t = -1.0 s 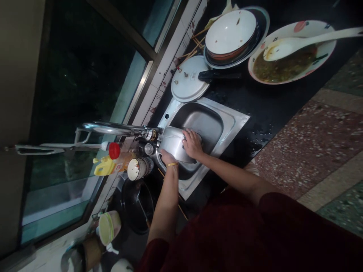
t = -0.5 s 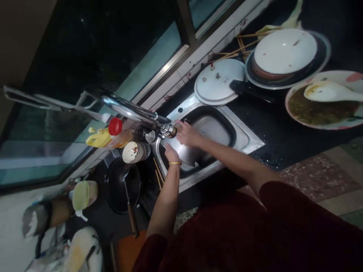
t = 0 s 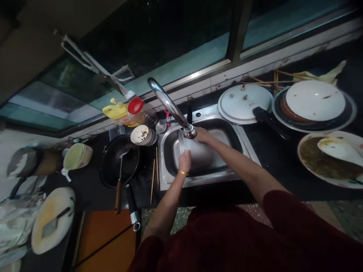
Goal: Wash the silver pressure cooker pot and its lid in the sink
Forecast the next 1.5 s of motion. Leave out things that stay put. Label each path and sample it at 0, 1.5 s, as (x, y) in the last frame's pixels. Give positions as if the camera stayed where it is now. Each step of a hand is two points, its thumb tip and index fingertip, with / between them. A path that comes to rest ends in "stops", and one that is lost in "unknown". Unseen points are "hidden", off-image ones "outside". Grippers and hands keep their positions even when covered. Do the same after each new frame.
right hand: (190, 131)/(189, 130) (210, 143)/(205, 136)

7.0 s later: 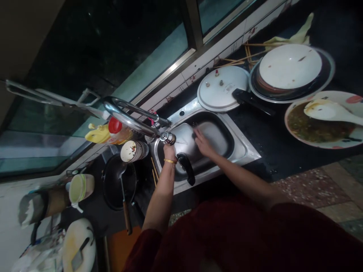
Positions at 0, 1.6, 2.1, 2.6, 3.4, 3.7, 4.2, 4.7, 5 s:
silver pressure cooker pot: hidden (187, 149) (187, 148) (186, 148) (186, 148) (181, 147) (181, 148) (179, 148) (184, 146)
small dark scouring pad: (195, 134) (180, 127) (180, 128) (189, 128) (179, 128) (188, 143) (188, 134) (183, 139) (200, 143)
right hand: (195, 134)/(192, 128) (181, 127)/(176, 126) (179, 126)/(176, 127) (190, 127)/(186, 127) (180, 129)/(177, 130) (187, 142)/(183, 134) (187, 136)/(184, 130) (183, 140)/(177, 136) (199, 143)/(197, 135)

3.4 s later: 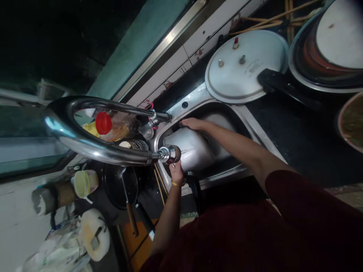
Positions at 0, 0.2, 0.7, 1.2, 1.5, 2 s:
silver pressure cooker pot: (190, 150) (184, 147) (184, 149) (183, 149) (188, 148) (187, 150)
small dark scouring pad: (181, 124) (193, 145) (193, 132) (187, 140) (207, 142) (208, 148)
right hand: (183, 126)/(178, 127) (192, 144)/(186, 133) (192, 136)/(188, 127) (187, 142)/(180, 136) (206, 144)/(204, 133) (206, 155)/(207, 142)

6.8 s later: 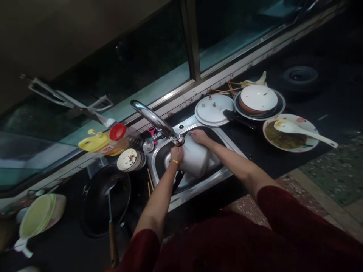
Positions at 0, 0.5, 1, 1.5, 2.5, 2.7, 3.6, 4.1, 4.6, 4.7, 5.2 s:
silver pressure cooker pot: (193, 156) (195, 154) (195, 154) (191, 159) (189, 157) (189, 157) (183, 162) (187, 160) stops
small dark scouring pad: hidden (198, 135) (201, 136) (195, 141) (197, 152) (201, 147) (190, 160) (195, 148) (197, 155) (192, 165) (196, 148)
left hand: (180, 145)/(184, 150) (186, 142)/(179, 147) (182, 142)/(179, 147) (179, 146)/(180, 149) (198, 153)/(196, 147) (198, 150)/(198, 145) unknown
right hand: (191, 136)/(188, 136) (201, 137)/(197, 135) (202, 143)/(200, 139) (195, 145)/(192, 139) (203, 150)/(200, 143) (200, 153)/(202, 143) (189, 152)/(188, 144) (195, 148)/(197, 138) (195, 152)/(196, 139) (193, 157)/(194, 144) (193, 146)/(192, 140)

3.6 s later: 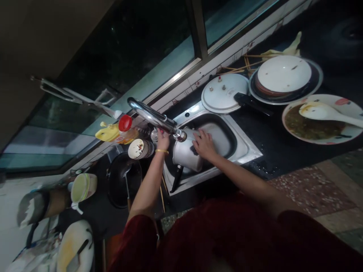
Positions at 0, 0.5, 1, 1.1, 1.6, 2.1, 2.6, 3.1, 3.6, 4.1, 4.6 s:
silver pressure cooker pot: (187, 152) (192, 149) (192, 150) (192, 150) (194, 151) (193, 151) (192, 151) (193, 152) (193, 149) (194, 145) (194, 145)
small dark scouring pad: (195, 150) (200, 137) (202, 145) (197, 154) (202, 137) (203, 143) (198, 141) (202, 135) (203, 133) (205, 128) (206, 127)
right hand: (193, 142)/(193, 134) (200, 137)/(202, 127) (200, 141)/(202, 128) (198, 147)/(199, 133) (199, 135)/(198, 129) (198, 142)/(198, 135) (196, 143)/(197, 134) (202, 139)/(200, 135) (203, 138)/(199, 134) (202, 135)/(201, 126) (207, 128)/(204, 123)

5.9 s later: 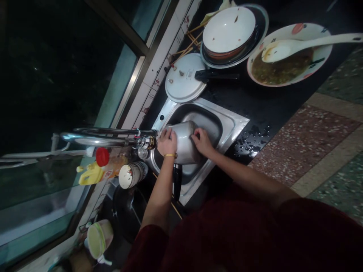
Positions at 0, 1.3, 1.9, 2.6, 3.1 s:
small dark scouring pad: (196, 136) (193, 123) (193, 132) (192, 135) hidden
right hand: (192, 134)/(194, 134) (192, 126)/(195, 127) (191, 129)/(193, 130) (191, 132)/(188, 124) (180, 134)/(175, 125)

